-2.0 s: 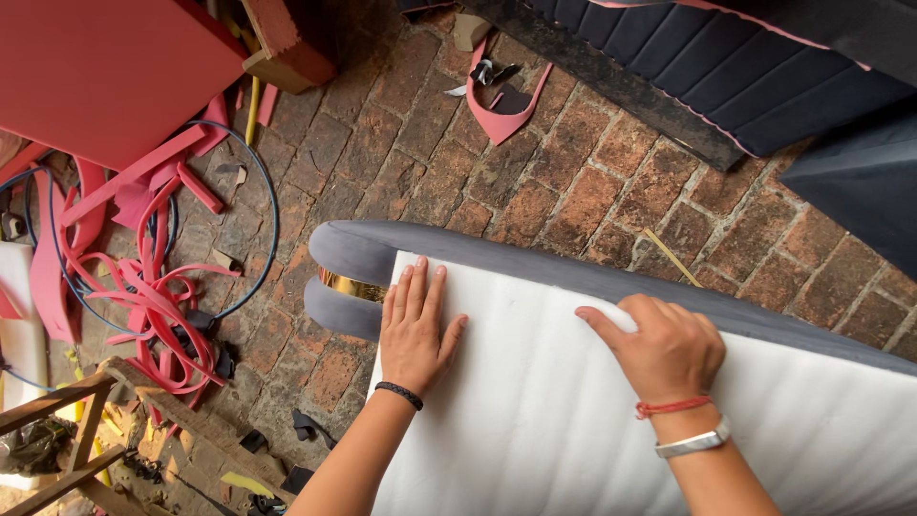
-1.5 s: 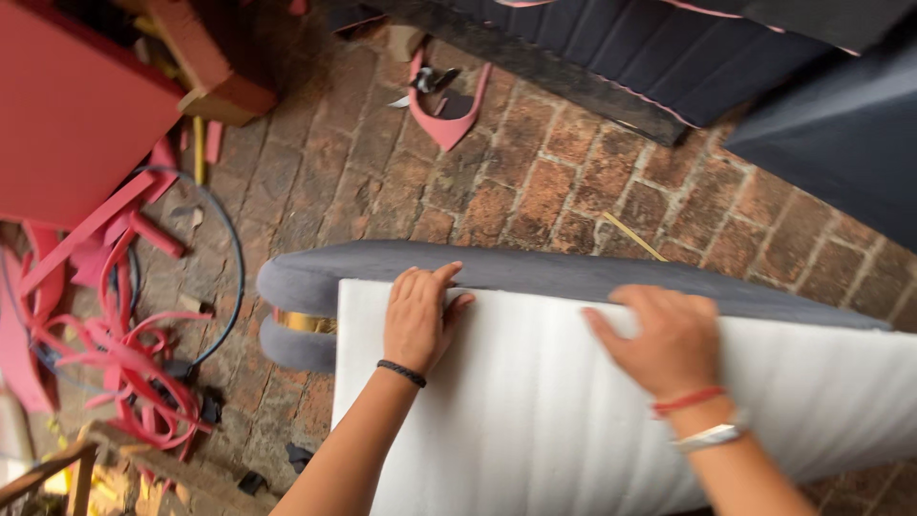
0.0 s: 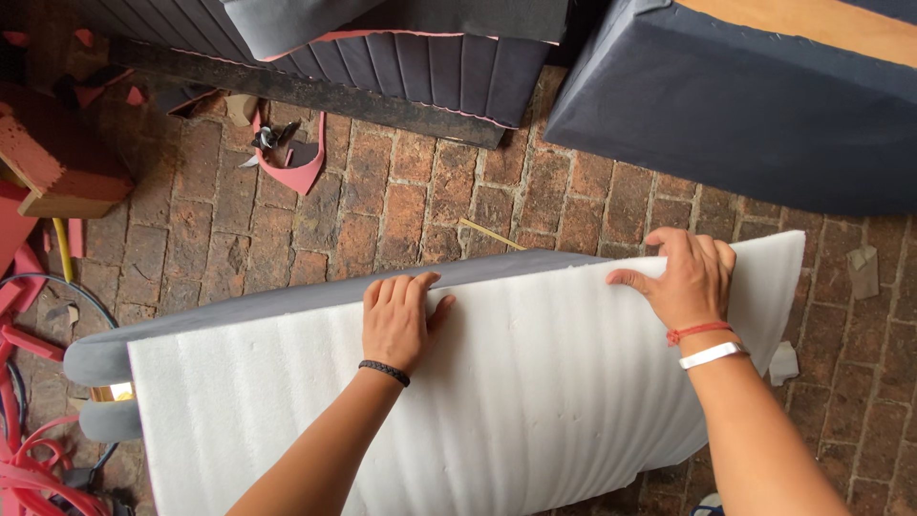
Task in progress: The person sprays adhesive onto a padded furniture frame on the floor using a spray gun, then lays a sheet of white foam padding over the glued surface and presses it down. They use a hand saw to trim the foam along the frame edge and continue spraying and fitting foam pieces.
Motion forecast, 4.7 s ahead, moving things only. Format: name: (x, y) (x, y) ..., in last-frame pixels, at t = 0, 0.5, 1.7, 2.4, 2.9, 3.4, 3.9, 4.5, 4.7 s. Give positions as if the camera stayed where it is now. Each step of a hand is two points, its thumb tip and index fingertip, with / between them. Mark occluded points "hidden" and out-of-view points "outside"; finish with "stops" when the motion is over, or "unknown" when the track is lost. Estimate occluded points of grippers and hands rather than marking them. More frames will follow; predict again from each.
large white foam sheet: (473, 394) (488, 374) (324, 380) (454, 406) (485, 413) (511, 399) (508, 408) (579, 441) (579, 441)
left hand: (451, 296)/(432, 273) (430, 277)/(405, 247) (172, 395)/(180, 408) (248, 398)/(204, 359) (466, 347)/(432, 275) (511, 354)/(487, 280) (546, 314)/(521, 247) (512, 385)/(513, 300) (515, 402)/(537, 303)
right hand: (609, 280)/(655, 244) (476, 271)/(492, 249) (164, 327)/(153, 277) (452, 311)/(489, 258) (552, 300)/(583, 263) (609, 332)/(629, 301) (610, 319)/(652, 281) (545, 347)/(601, 307) (510, 477)/(536, 449)

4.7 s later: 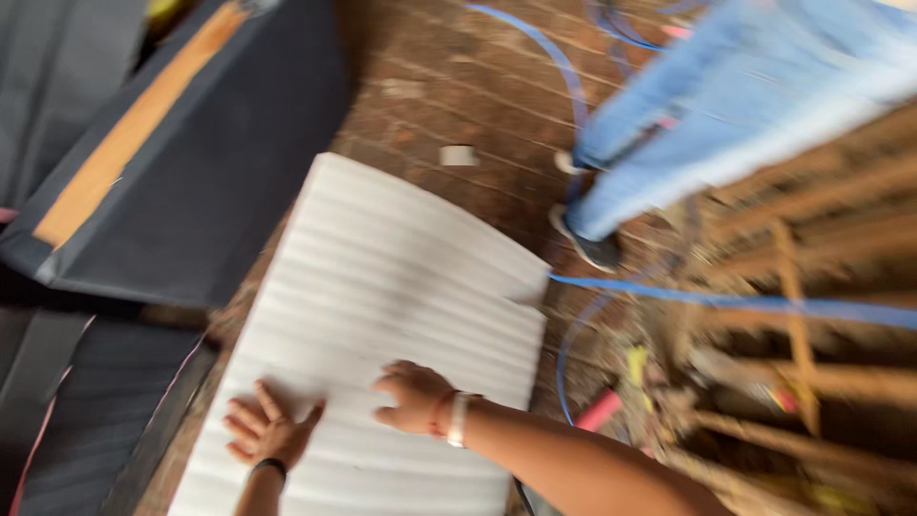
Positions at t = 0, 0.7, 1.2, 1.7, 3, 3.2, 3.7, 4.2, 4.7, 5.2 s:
left hand: (337, 397)/(252, 367) outside/(687, 492) outside outside outside outside outside outside outside outside
right hand: (383, 417)/(381, 384) outside outside outside outside outside outside unknown

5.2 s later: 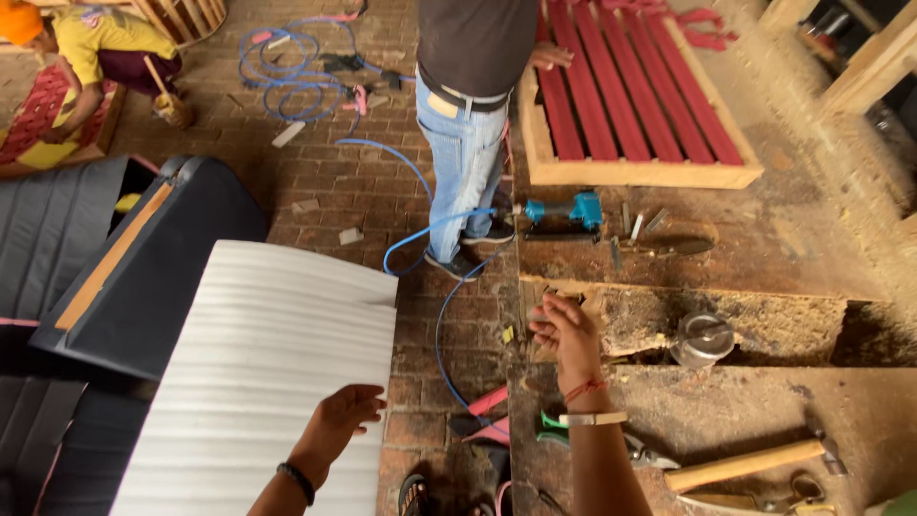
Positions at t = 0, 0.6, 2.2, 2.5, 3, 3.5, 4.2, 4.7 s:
large white foam sheet: (265, 394) (265, 394) (265, 394) (265, 394) (265, 394) (202, 467) (217, 478) (225, 469)
long metal hand saw blade: hidden hidden hidden (227, 197) (91, 485) outside outside outside
left hand: (373, 396)/(380, 391) (390, 297)/(412, 311) (304, 277)/(322, 279) (244, 338)/(261, 333) outside outside outside outside
right hand: (553, 305)/(548, 296) (512, 266)/(506, 265) unknown

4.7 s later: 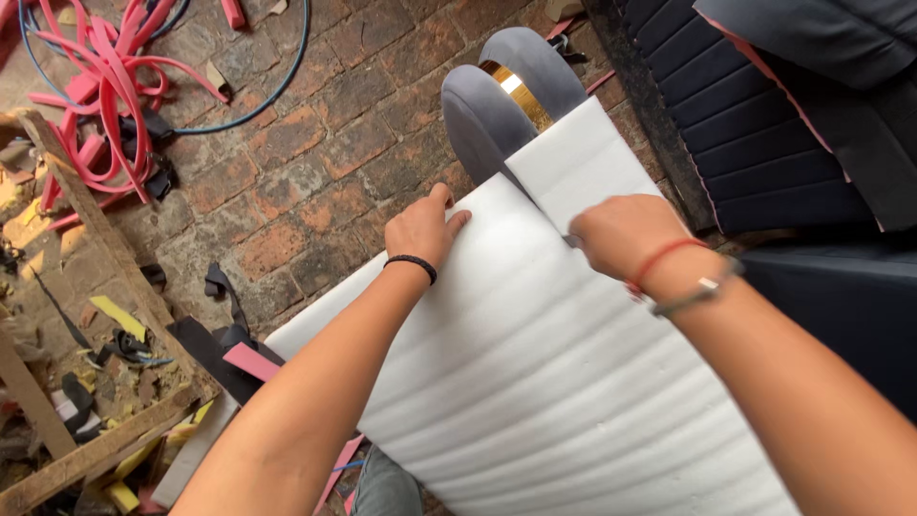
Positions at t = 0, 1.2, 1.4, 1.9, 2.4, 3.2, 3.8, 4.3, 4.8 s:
large white foam sheet: (537, 365) (565, 367) (543, 360) (526, 366) (523, 391) (540, 460) (540, 493) (542, 506) (536, 507)
long metal hand saw blade: (572, 239) (667, 332) (644, 338) (691, 377) (733, 390) (797, 512) outside outside outside
left hand: (468, 214)/(445, 208) (437, 397)/(379, 389) (422, 418)/(387, 421) (418, 476)/(415, 458) outside/(428, 512) outside/(408, 512) outside/(402, 512) (417, 515)/(396, 512) (410, 502)/(386, 501)
right hand: (604, 240)/(602, 254) (704, 357)/(693, 340) (672, 349)/(661, 338) (715, 387)/(702, 369) (797, 409)/(780, 389) outside/(812, 503) outside outside outside

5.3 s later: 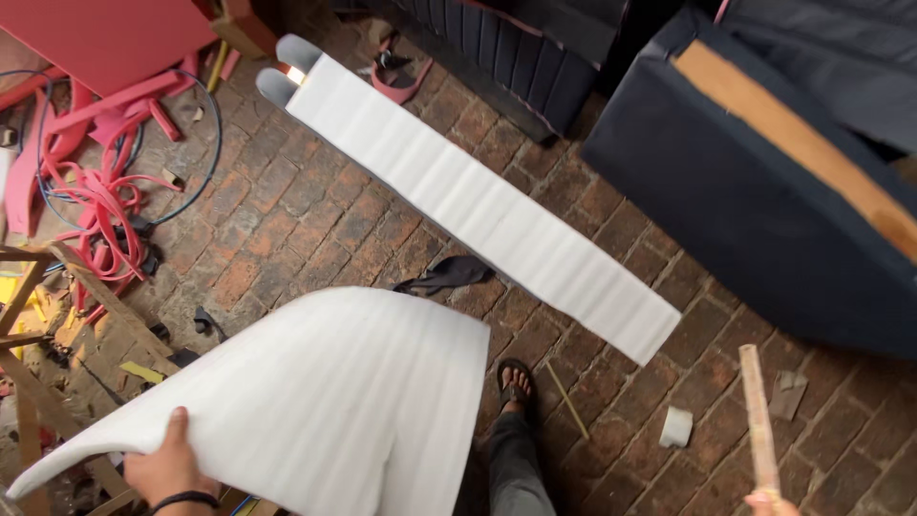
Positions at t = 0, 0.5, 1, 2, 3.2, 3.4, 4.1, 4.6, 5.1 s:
large white foam sheet: (315, 409) (120, 151) outside hidden hidden hidden (696, 55) hidden hidden
long metal hand saw blade: (758, 423) (738, 276) (588, 413) (507, 362) (600, 254) (633, 318) (554, 235) (355, 126) (364, 130)
left hand: (188, 408)/(165, 412) outside outside (508, 322)/(545, 268) (515, 321)/(550, 272) (516, 322)/(551, 272) (476, 270)/(503, 246) (314, 105)/(319, 91) (330, 122)/(335, 90)
right hand: (720, 472)/(738, 493) (716, 349)/(689, 345) (590, 434)/(586, 427) (513, 365)/(504, 367) (578, 311)/(570, 313) (597, 351)/(586, 349) (497, 262)/(505, 261) (303, 165)/(334, 165) (311, 172)/(337, 172)

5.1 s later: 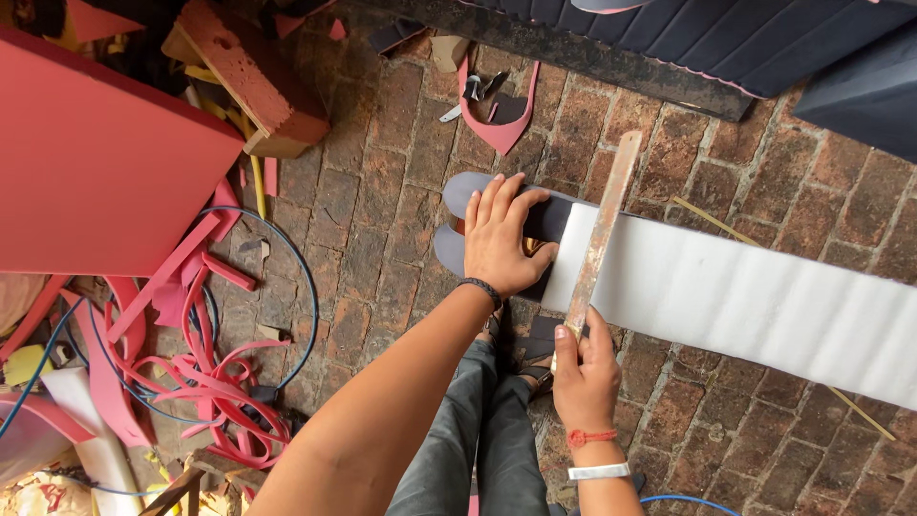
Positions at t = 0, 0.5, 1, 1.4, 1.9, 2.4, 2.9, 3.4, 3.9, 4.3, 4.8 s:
long metal hand saw blade: (600, 236) (584, 223) (582, 245) (582, 252) (581, 242) (550, 325) (540, 350) (633, 371) (669, 378) (667, 372) (704, 415)
left hand: (551, 248)/(540, 198) (553, 221)/(540, 190) (547, 225)/(540, 197) (561, 231)/(543, 195) (558, 226)/(544, 193) (551, 224)/(544, 192) (561, 234)/(553, 195) (573, 266)/(562, 254) (505, 359)/(522, 323) (511, 309)/(536, 261) (607, 359)/(641, 304)
right hand: (561, 332)/(584, 310) (550, 324)/(573, 303) (549, 330)/(573, 313) (550, 343)/(567, 328) (545, 356)/(555, 343) (529, 377)/(537, 360) (516, 438)/(522, 417) (575, 450)/(586, 428) (600, 450)/(612, 427) (600, 446)/(613, 424) (619, 486)/(617, 471)

